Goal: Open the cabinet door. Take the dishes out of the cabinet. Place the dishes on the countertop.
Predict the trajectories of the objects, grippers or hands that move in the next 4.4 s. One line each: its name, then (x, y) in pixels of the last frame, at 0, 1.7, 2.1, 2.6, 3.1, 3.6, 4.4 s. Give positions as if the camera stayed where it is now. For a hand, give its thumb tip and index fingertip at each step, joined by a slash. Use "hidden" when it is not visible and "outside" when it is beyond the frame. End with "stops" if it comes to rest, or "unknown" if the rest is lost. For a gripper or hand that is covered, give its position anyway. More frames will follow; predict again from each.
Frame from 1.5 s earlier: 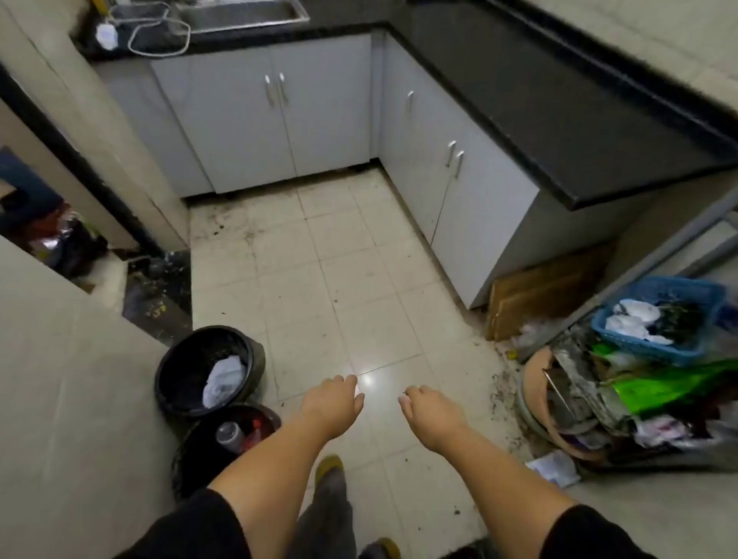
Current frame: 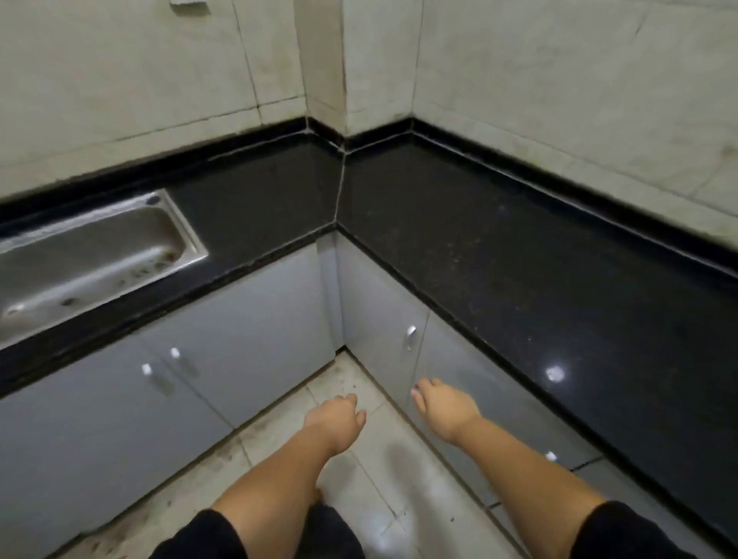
white dish with red patterned rim: hidden (406, 296) (406, 296) (405, 298) (330, 308) (442, 285) outside
left hand: (363, 407)/(352, 404) (290, 351)/(291, 349) (383, 294)/(386, 296) (387, 304)/(392, 302) (306, 327)/(307, 322) (400, 295)/(404, 285) outside
right hand: (412, 388)/(421, 391) (407, 298)/(408, 281) (414, 330)/(422, 331) unknown

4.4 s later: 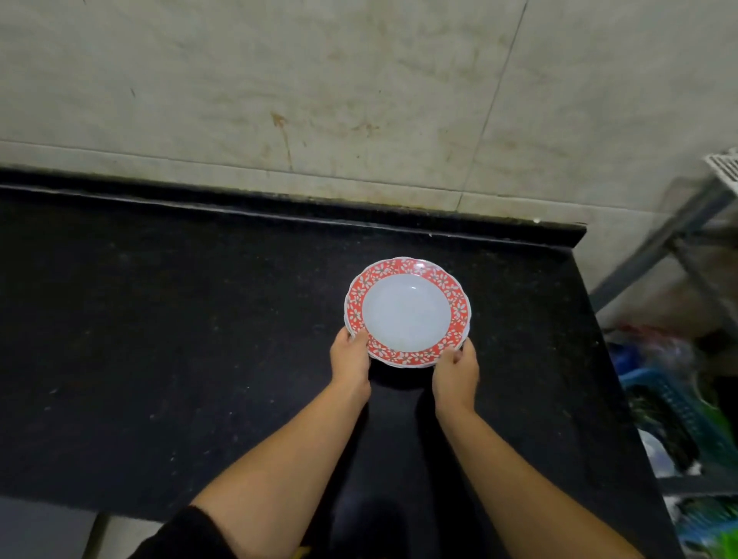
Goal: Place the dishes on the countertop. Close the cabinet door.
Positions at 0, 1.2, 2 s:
grey cabinet door: hidden outside (18, 510)
left hand: (371, 329)/(371, 320) outside outside
right hand: (451, 347)/(452, 329) outside outside

